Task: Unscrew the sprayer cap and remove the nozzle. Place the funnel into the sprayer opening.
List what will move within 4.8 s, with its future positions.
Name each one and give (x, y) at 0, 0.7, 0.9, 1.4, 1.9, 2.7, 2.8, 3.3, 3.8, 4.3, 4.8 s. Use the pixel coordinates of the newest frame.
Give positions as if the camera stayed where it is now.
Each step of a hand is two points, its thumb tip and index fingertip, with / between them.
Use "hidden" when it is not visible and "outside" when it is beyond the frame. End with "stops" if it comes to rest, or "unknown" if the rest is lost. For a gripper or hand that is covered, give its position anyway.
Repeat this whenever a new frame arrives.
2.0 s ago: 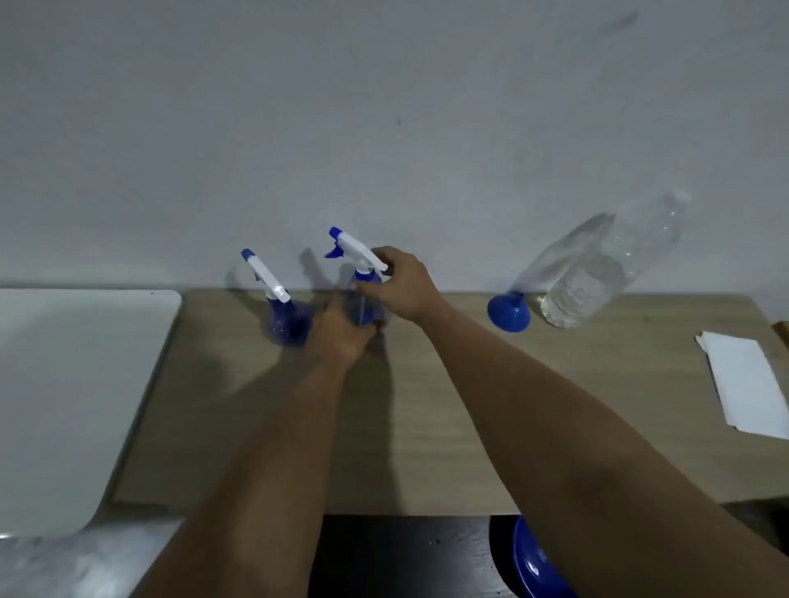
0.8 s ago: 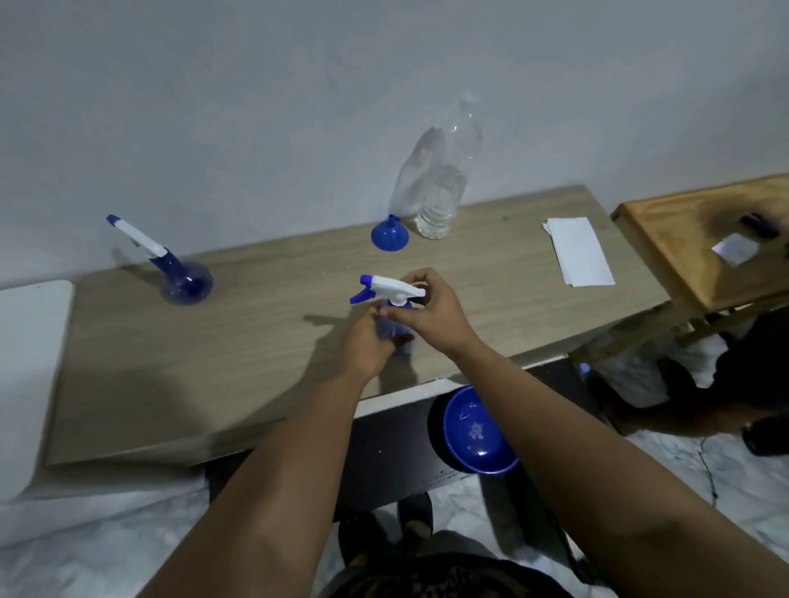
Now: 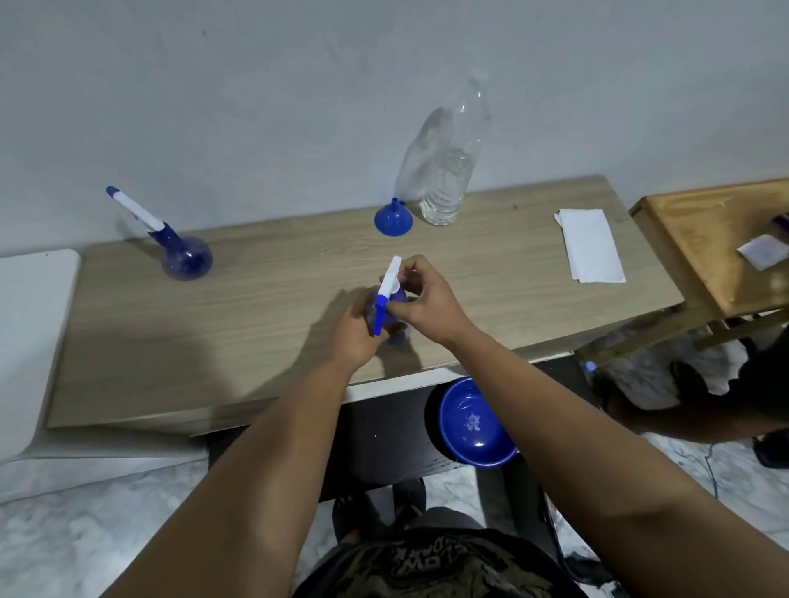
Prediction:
tall translucent blue spray bottle: (388, 316) (394, 314) (392, 311) (394, 311) (390, 280) (388, 272) (389, 276) (392, 294) (396, 296) (404, 291) (404, 291)
white spray nozzle with bright blue trigger: (388, 286) (403, 219) (436, 180) (437, 318) stops
blue plastic funnel: (393, 218) (393, 218) (393, 218) (393, 218) (387, 218) (387, 229) (388, 215) (385, 239) (393, 249) (415, 243) (415, 243)
clear plastic water bottle: (456, 157) (456, 157) (456, 157) (456, 157) (456, 157) (456, 157) (456, 157) (456, 157) (456, 157) (456, 157) (467, 174)
small white bottle cap: (477, 78) (477, 78) (477, 78) (477, 78) (477, 78) (477, 78) (477, 78) (477, 78) (477, 78) (477, 78) (500, 105)
left hand: (399, 323)/(391, 306) (402, 334)/(392, 303) (403, 332)/(390, 308) (401, 329)/(391, 300) (402, 304)/(386, 274) (398, 303)/(387, 269) (398, 307)/(388, 275) (405, 306)/(392, 287) (408, 302)/(396, 289) (391, 173)/(376, 147) (492, 172)/(459, 128)
right hand: (385, 304)/(395, 282) (392, 246)/(389, 224) (433, 200)/(434, 180) (454, 324)/(454, 308) (400, 230)/(395, 201) (384, 240)/(389, 205) (374, 228)/(386, 194) (381, 274)/(405, 232) (381, 287)/(401, 230) (472, 78)/(500, 57) (487, 108)/(496, 98)

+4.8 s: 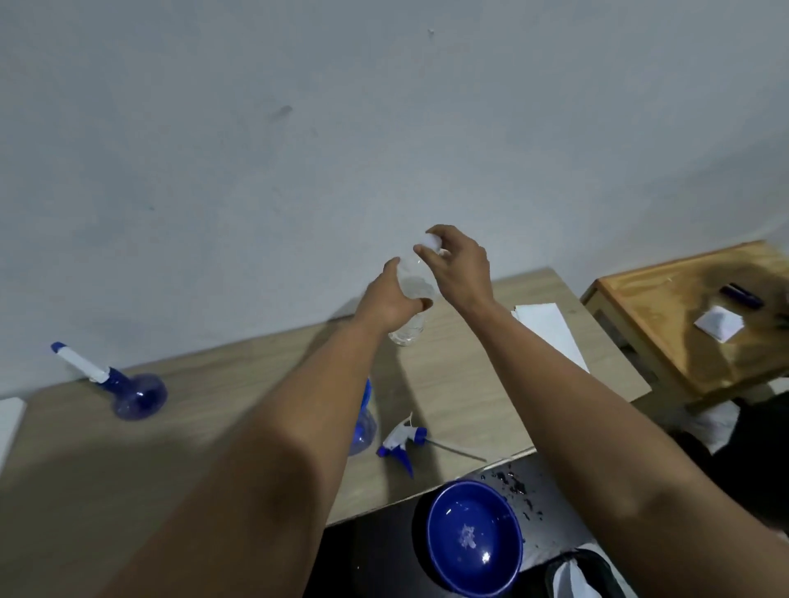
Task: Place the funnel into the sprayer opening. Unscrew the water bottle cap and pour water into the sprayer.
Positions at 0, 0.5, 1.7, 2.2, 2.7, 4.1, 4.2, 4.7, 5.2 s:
tall translucent blue spray bottle: (362, 430) hidden hidden hidden hidden (345, 456) (346, 456) (344, 463) (344, 462)
blue plastic funnel: (366, 393) (366, 393) (366, 393) (366, 393) (366, 393) (337, 409) stops
clear plastic water bottle: (414, 293) (451, 356) (456, 345) (455, 344) (455, 341) (433, 418) (435, 431) (466, 449) (474, 443)
small white bottle cap: (430, 242) (461, 288) (460, 283) hidden hidden (495, 416) stops
left hand: (432, 300)/(398, 259) (481, 342)/(435, 302) (483, 333)/(442, 308) (480, 333)/(440, 304) (477, 338)/(438, 304) (359, 440)/(309, 377) (360, 442)/(313, 380) (365, 432)/(332, 385) (362, 432)/(329, 392)
right hand: (417, 247)/(426, 236) (436, 298)/(465, 288) (443, 300)/(454, 286) (487, 278)/(486, 261) (467, 391)/(482, 359) (384, 369)/(396, 328) (379, 385)/(387, 342) (386, 416)/(388, 370) (396, 417)/(396, 374)

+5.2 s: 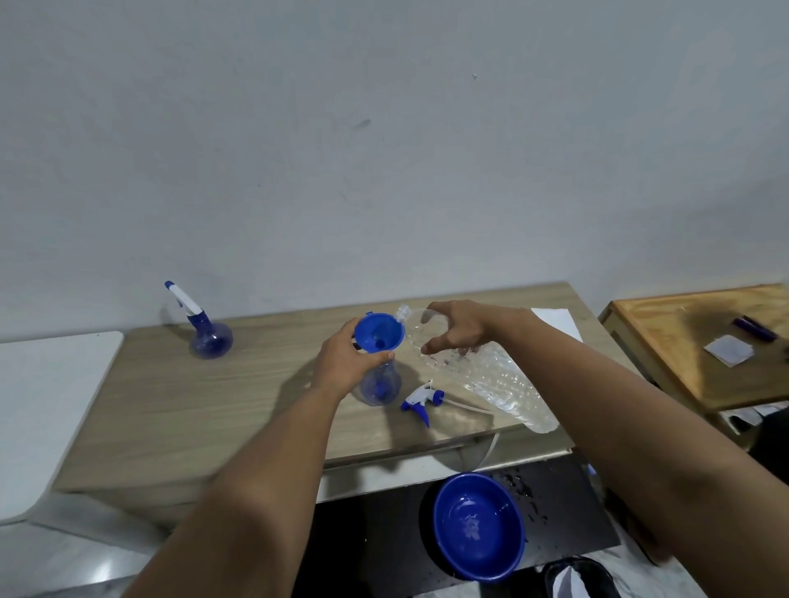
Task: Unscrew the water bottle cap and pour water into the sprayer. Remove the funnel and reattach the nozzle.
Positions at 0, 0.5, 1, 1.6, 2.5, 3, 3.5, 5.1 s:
clear plastic water bottle: (483, 371) (483, 366) (481, 364) (479, 363) (473, 356) (454, 292) (447, 292) (452, 285)
left hand: (396, 356)/(375, 323) (394, 355)/(371, 320) (393, 355)/(371, 320) (393, 354)/(369, 319) (397, 355)/(358, 308) (394, 374)/(377, 359) (390, 363)/(381, 358) (391, 376)/(372, 369)
right hand: (423, 351)/(425, 324) (424, 353)/(426, 325) (418, 356)/(422, 326) (414, 353)/(419, 325) (437, 321)/(441, 294) (437, 267)/(461, 246) (425, 282)/(461, 254) (369, 361)/(380, 328)

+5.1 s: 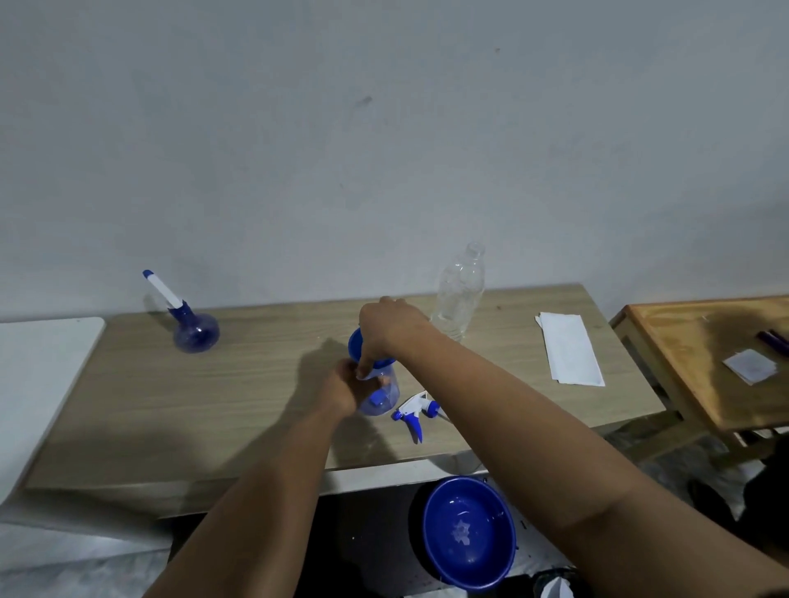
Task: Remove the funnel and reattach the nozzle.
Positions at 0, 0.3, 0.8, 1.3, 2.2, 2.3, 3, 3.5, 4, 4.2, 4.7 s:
tall translucent blue spray bottle: (378, 390) (375, 384) (371, 382) (369, 382) (364, 395) (363, 397) (362, 405) (363, 406) (364, 408) (363, 408) (367, 413)
white spray nozzle with bright blue trigger: (414, 408) (414, 408) (414, 408) (414, 408) (382, 271) (374, 276) (362, 370) (360, 371) (360, 372) stops
blue plastic funnel: (365, 349) (396, 326) (401, 357) (388, 346) stops
left hand: (384, 389)/(363, 379) (382, 383)/(380, 367) (382, 383)/(380, 362) (379, 387)/(382, 360) (378, 396)/(372, 374) (377, 397)/(374, 372) (356, 404)/(370, 370) (349, 396)/(371, 376) (348, 400)/(370, 386) (352, 398)/(371, 380) (352, 407)/(367, 381)
right hand: (359, 375)/(373, 337) (382, 345)/(390, 297) (388, 375)/(417, 349) (414, 371)/(418, 360) (379, 289)/(377, 272) (372, 295)/(370, 276) (368, 388)/(359, 370) (363, 392)/(367, 375) (363, 398)/(369, 372) (368, 399)/(376, 380) (365, 394)/(363, 380)

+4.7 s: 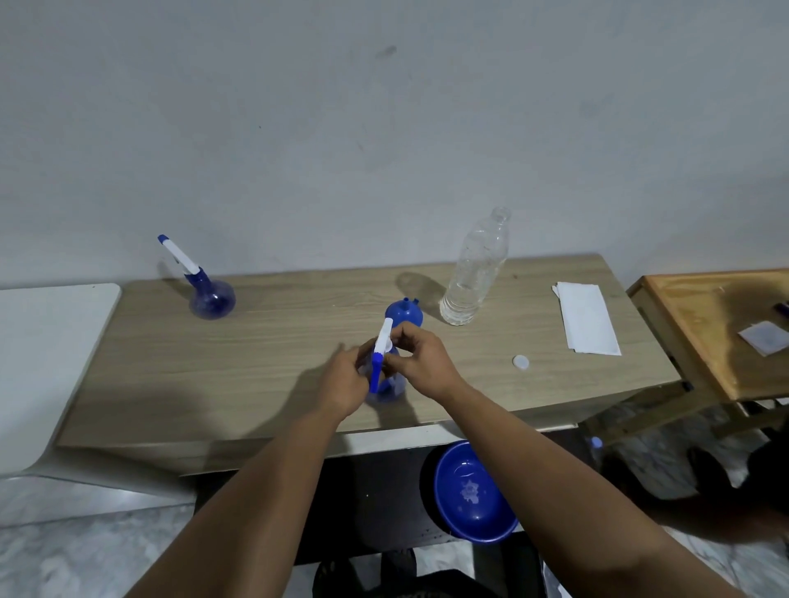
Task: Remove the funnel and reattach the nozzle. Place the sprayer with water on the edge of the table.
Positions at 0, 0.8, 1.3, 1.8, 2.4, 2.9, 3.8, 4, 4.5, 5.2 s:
tall translucent blue spray bottle: (387, 379) (405, 405) (382, 462) (376, 466) (374, 464) (324, 383) (279, 287) stops
white spray nozzle with bright blue trigger: (382, 344) (394, 348) (333, 381) (320, 389) (312, 391) (279, 311) (256, 239) (249, 239) stops
round dark blue spray bottle: (211, 297) (211, 297) (211, 297) (211, 297) (211, 297) (211, 297) (211, 297) (211, 297) (206, 302) (246, 334)
white spray nozzle with muted blue trigger: (179, 254) (179, 254) (179, 254) (179, 254) (179, 254) (179, 254) (179, 254) (179, 254) (177, 255) (223, 289)
left hand: (373, 373)/(387, 347) (395, 425)/(395, 391) (294, 402)/(267, 375) (281, 410)/(253, 385) (275, 417)/(244, 392) (316, 402)/(297, 365) (268, 292)/(263, 278) (238, 306)/(232, 299) (200, 308)/(196, 298) (254, 341)/(243, 324)
right hand: (386, 360)/(384, 347) (379, 355)/(369, 333) (321, 396)/(341, 406) (308, 406)/(335, 413) (299, 404)/(326, 415) (251, 319)/(278, 337) (261, 269)/(264, 258) (262, 268)/(272, 251) (181, 289)/(196, 263) (226, 318)/(242, 308)

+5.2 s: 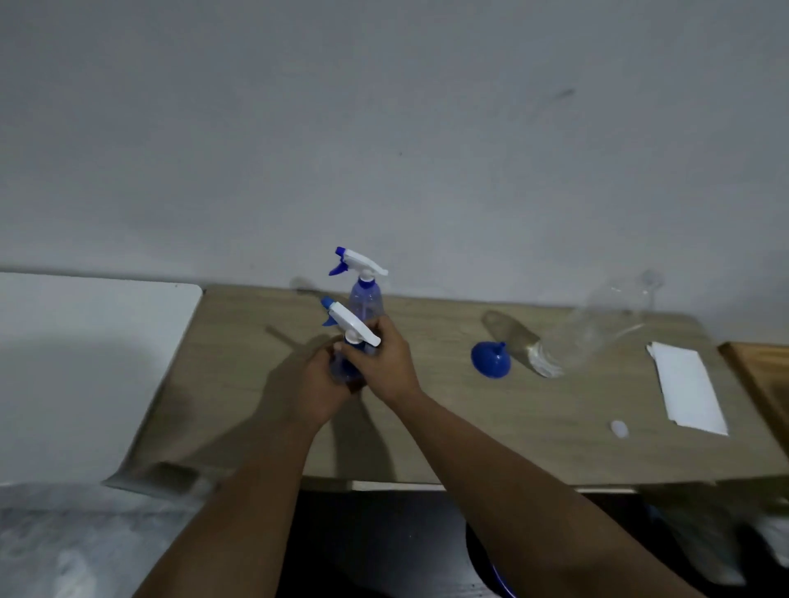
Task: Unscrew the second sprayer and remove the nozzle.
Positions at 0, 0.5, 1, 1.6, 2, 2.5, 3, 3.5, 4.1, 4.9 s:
round dark blue spray bottle: (349, 365) (507, 428) (512, 430) (509, 433) (509, 435) (512, 438) (509, 437) (506, 435) (513, 429) (505, 432)
white spray nozzle with muted blue trigger: (351, 322) (532, 400) (543, 408) (547, 412) (540, 413) (543, 420) (544, 415) (548, 415) (605, 344) (579, 458)
left hand: (367, 378)/(356, 357) (513, 451)/(514, 423) (513, 453)/(501, 426) (516, 452)/(502, 434) (512, 450)/(505, 438) (537, 458)/(507, 427) (532, 451)/(513, 420) (523, 453)/(509, 420) (540, 455)/(507, 419) (536, 459)/(502, 406)
right hand: (341, 350)/(360, 341) (520, 419)/(521, 406) (526, 424)/(539, 412) (528, 428)/(542, 415) (521, 429)/(535, 423) (531, 432)/(524, 414) (527, 432)/(524, 409) (528, 435)/(527, 412) (576, 355)/(582, 338) (575, 447)/(567, 410)

